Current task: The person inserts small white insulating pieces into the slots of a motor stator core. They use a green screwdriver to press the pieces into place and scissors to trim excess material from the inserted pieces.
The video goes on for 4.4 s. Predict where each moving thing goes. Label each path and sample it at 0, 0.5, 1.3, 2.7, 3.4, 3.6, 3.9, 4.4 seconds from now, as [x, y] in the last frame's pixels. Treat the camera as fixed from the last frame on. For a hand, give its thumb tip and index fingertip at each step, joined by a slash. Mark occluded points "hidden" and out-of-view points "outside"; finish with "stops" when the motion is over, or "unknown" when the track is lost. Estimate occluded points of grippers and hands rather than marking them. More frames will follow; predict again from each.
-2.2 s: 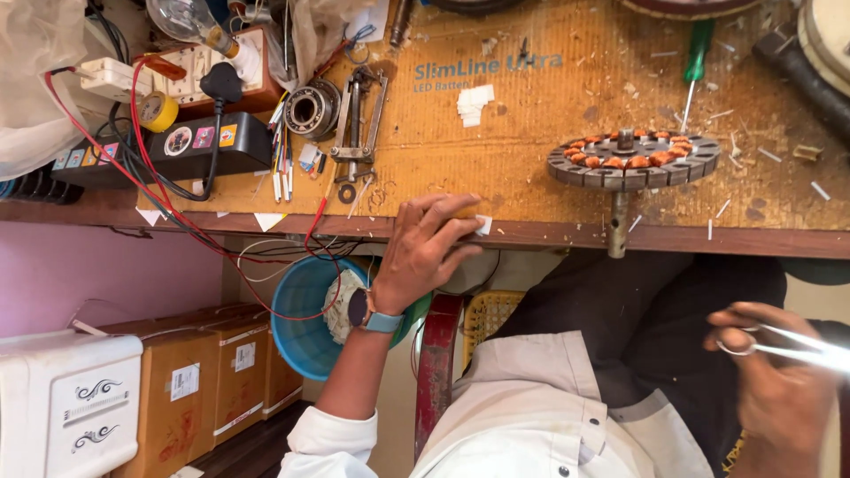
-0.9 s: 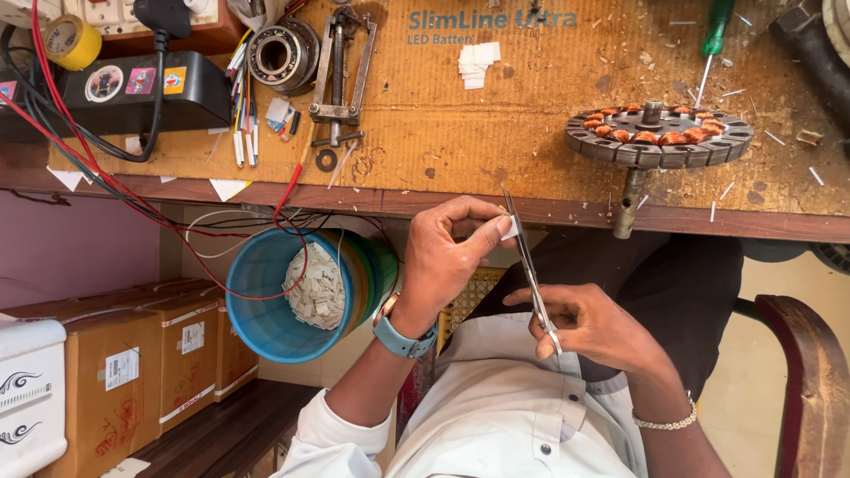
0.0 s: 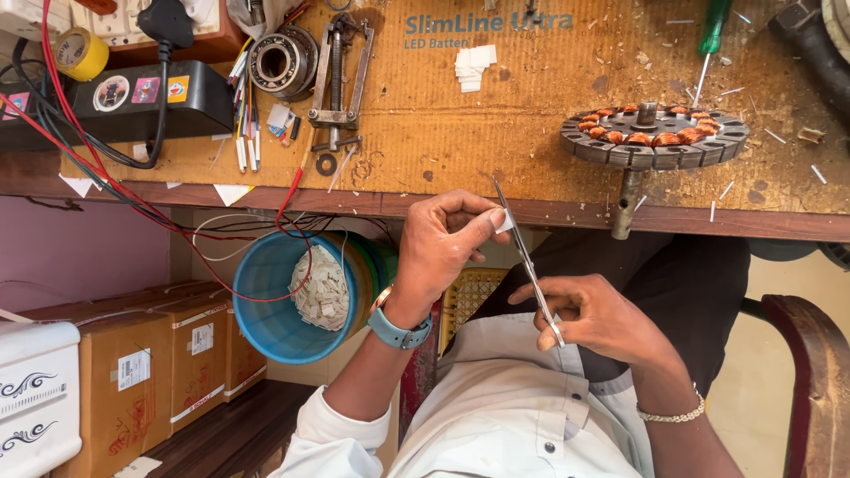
steel scissors: [529, 266] [527, 265] [538, 264] [539, 281] [538, 278] [557, 285] [808, 233] [802, 135]
small white insulating paper piece: [505, 222] [501, 222] [511, 208] [514, 216] [512, 219] [511, 214] [505, 205] [543, 235]
left hand: [496, 214]/[500, 215] [493, 212]/[497, 211] [502, 207]/[501, 195] [505, 214]/[508, 204] [503, 215]/[507, 208] [502, 210]/[507, 199] [494, 211]/[499, 189] [527, 236]/[527, 234]
right hand: [531, 345]/[517, 305] [535, 336]/[529, 321] [531, 340]/[524, 314] [536, 361]/[529, 333] [543, 357]/[537, 337] [552, 357]/[549, 332] [753, 324]/[766, 276] [798, 206]/[822, 163]

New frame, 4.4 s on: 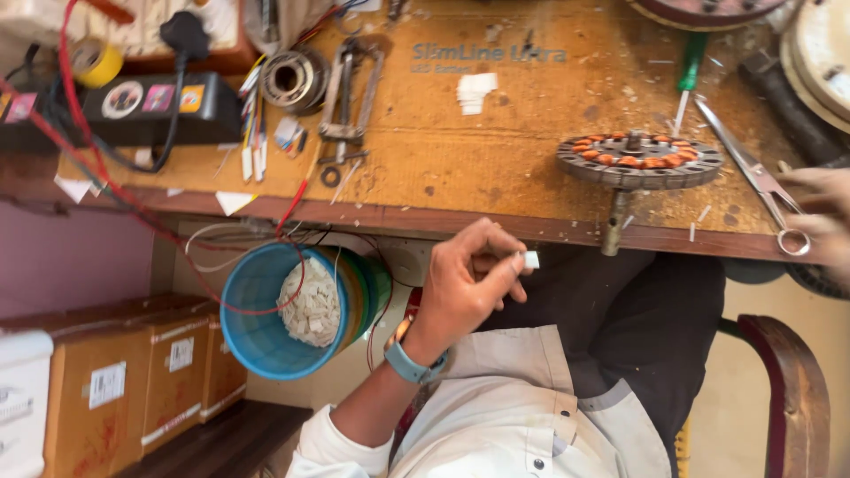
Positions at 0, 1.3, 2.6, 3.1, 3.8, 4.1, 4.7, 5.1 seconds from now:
small white insulating paper piece: [530, 260] [596, 280] [602, 269] [625, 276] [584, 280] [584, 282] [570, 274] [577, 292]
left hand: [515, 261]/[515, 259] [588, 288]/[588, 278] [603, 276]/[604, 260] [629, 283]/[628, 267] [571, 286]/[570, 280] [573, 289]/[569, 285] [580, 280]/[575, 276] [596, 302]/[585, 285]
right hand: [761, 235]/[780, 196] [601, 288]/[623, 282] [602, 266]/[596, 259] [625, 269]/[633, 256] [584, 290]/[608, 284] [582, 293]/[606, 285] [571, 278]/[567, 270] [576, 291]/[580, 275]

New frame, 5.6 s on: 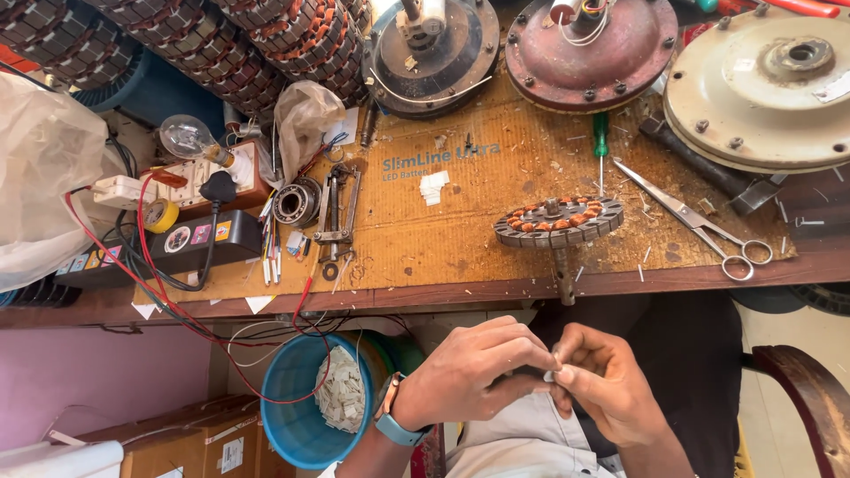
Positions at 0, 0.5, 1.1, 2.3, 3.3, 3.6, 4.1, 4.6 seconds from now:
small white insulating paper piece: [549, 376] [550, 370] [608, 353] [590, 216] [568, 234] [580, 239] [583, 237] [586, 235]
motor stator with copper coils and shaft: [558, 222] [558, 222] [558, 222] [562, 204] [550, 216] [564, 220] [567, 220] [555, 221]
left hand: [545, 394]/[548, 365] [547, 378]/[546, 361] [580, 385]/[574, 315] [572, 220]/[578, 188] [555, 241]/[568, 200] [566, 250]/[577, 208] [574, 247]/[577, 207] [570, 245]/[580, 198]
right hand: [562, 370]/[561, 367] [563, 363]/[556, 369] [621, 354]/[611, 349] [601, 217]/[606, 208] [589, 239]/[587, 225] [596, 246]/[594, 235] [602, 249]/[598, 237] [605, 240]/[602, 231]

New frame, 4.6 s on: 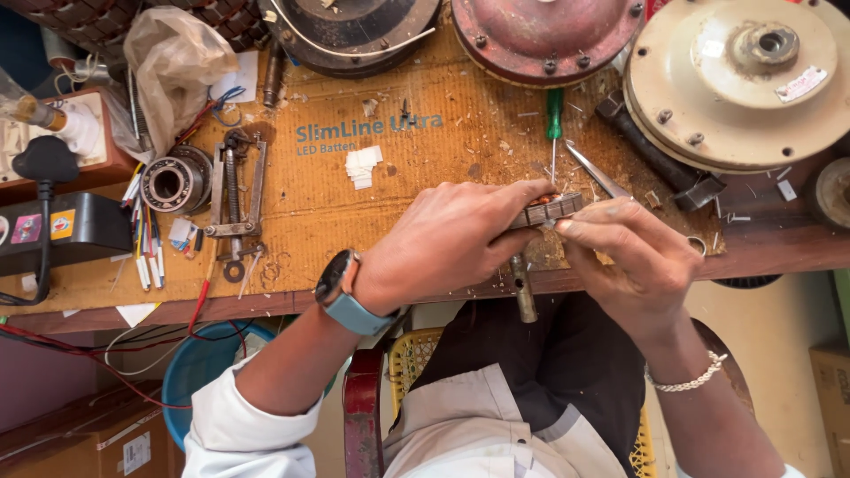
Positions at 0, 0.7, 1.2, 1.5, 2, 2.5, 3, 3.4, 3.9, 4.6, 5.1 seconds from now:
small white insulating paper piece: [550, 223] [530, 219] hidden hidden hidden hidden hidden hidden hidden hidden hidden
motor stator with copper coils and shaft: [525, 215] [520, 210] [528, 211] [534, 209] [538, 201] [522, 195] [514, 253] [476, 286] [480, 273] [484, 262] [482, 262]
left hand: [534, 236]/[546, 180] [515, 232]/[528, 179] [526, 233]/[528, 189] [529, 230]/[517, 206] [532, 224]/[518, 204] [524, 219]/[526, 188] [502, 262]/[531, 221] [481, 317]/[485, 265] [491, 306]/[486, 274] [473, 297]/[484, 271] [476, 295]/[481, 269]
right hand: [568, 227]/[570, 221] [547, 221]/[549, 208] [549, 238]/[552, 222] [560, 233]/[558, 219] [547, 211]/[552, 208] [562, 220]/[547, 204] [530, 264]/[556, 245] [494, 304]/[499, 254] [494, 296]/[510, 260] [505, 280]/[514, 263] [501, 275]/[515, 260]

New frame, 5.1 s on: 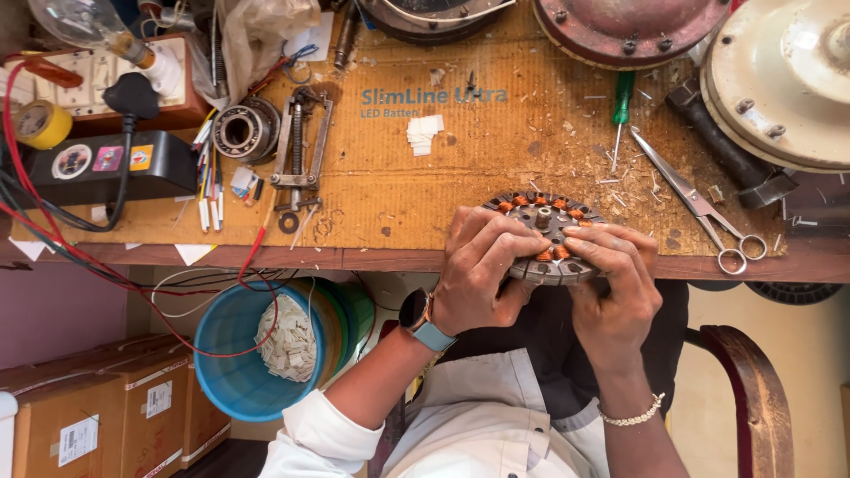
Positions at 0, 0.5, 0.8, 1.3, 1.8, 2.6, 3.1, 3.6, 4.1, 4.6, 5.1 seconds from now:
motor stator with copper coils and shaft: [542, 236] [553, 236] [569, 230] [567, 235] [571, 231] [551, 172] [553, 183] [570, 184] [564, 186] stops
green-handled screwdriver: [620, 116] [620, 116] [620, 116] [620, 116] [620, 116] [642, 103] [639, 229] [598, 260] [594, 251] [601, 255] [593, 248]
left hand: [526, 271]/[538, 244] [560, 281]/[565, 260] [569, 268]/[580, 249] [555, 270]/[574, 233] [551, 261]/[566, 225] [550, 198]/[551, 146] [544, 208]/[559, 163] [568, 225]/[586, 177] [565, 225]/[575, 183] [567, 231]/[576, 185] [559, 233]/[575, 186]
right hand: [553, 255]/[573, 240] [592, 264]/[604, 233] [635, 274]/[615, 228] [692, 250]/[667, 228] [652, 154]/[604, 123] [650, 130]/[631, 106] [636, 227]/[629, 203] [578, 258]/[597, 230] [584, 256]/[596, 227] [586, 253]/[597, 224] [581, 249]/[596, 220]

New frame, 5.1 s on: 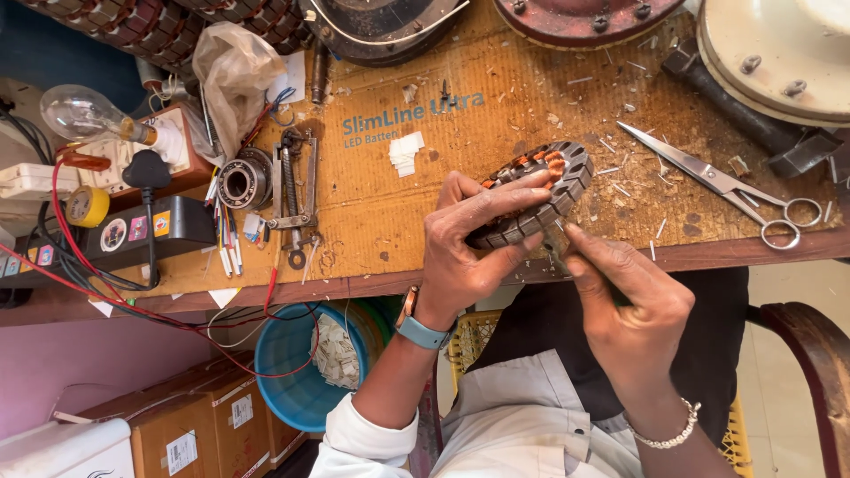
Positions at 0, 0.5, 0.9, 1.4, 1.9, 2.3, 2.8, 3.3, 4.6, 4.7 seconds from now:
motor stator with copper coils and shaft: [530, 195] [529, 195] [514, 200] [506, 199] [515, 197] [518, 191] [524, 189] [527, 191] stops
green-handled screwdriver: [579, 252] [574, 253] [575, 261] [570, 259] [574, 269] [632, 284] [696, 181] [640, 172] [705, 254] [738, 254]
left hand: [537, 243]/[540, 194] [542, 246]/[518, 151] [526, 257]/[516, 167] [512, 252]/[520, 170] [530, 252]/[529, 171] [533, 228]/[516, 190] [542, 216]/[510, 196] [549, 226]/[521, 199] [523, 233]/[524, 186] [523, 235]/[521, 188]
right hand: [565, 256]/[575, 222] [565, 258]/[577, 225] [569, 263]/[577, 236] [577, 259]/[578, 229] [568, 270]/[580, 241] [625, 291]/[643, 266] [682, 183]/[700, 164] [639, 178]/[644, 167] [742, 321]/[723, 212] [754, 296]/[734, 216]

